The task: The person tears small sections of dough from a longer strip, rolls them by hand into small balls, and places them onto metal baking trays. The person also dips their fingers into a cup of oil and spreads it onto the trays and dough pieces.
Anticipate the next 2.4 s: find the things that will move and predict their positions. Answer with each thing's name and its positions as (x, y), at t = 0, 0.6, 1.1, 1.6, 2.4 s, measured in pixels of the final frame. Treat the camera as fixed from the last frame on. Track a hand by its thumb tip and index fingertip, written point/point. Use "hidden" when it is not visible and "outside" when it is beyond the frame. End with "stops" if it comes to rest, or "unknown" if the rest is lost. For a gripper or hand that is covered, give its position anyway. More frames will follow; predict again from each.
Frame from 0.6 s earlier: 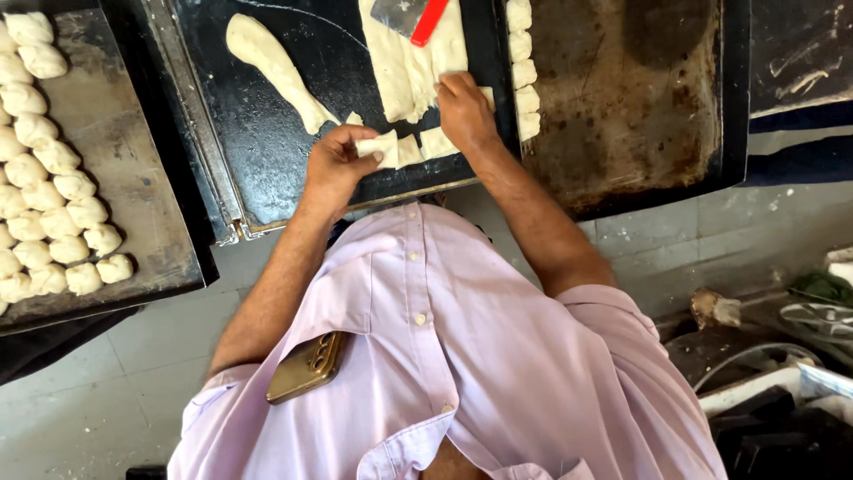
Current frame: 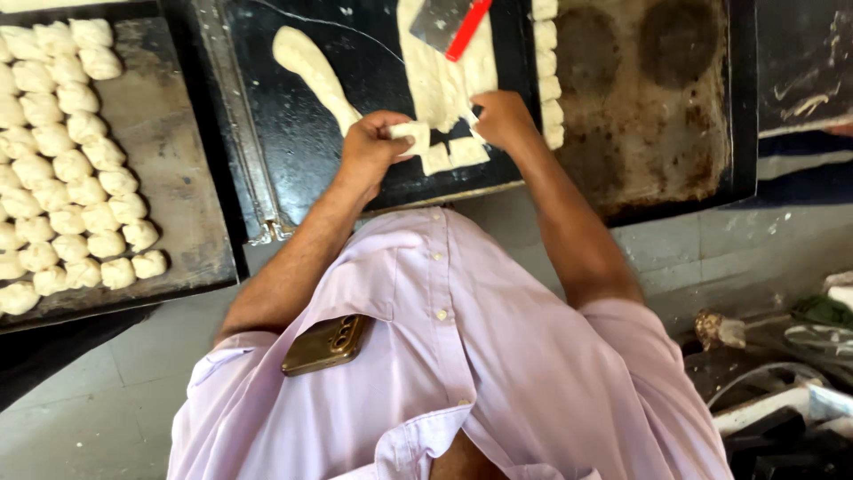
small dough piece: (411, 135) (443, 134) (447, 131) (474, 129) (560, 156)
left hand: (412, 139)/(410, 122) (449, 143)/(450, 124) (456, 143)/(462, 120) (462, 136)/(470, 118) (438, 156)/(423, 135)
right hand: (477, 121)/(474, 105) (457, 131)/(465, 122) (468, 129)/(465, 113) (476, 155)/(478, 140) (567, 156)/(579, 150)

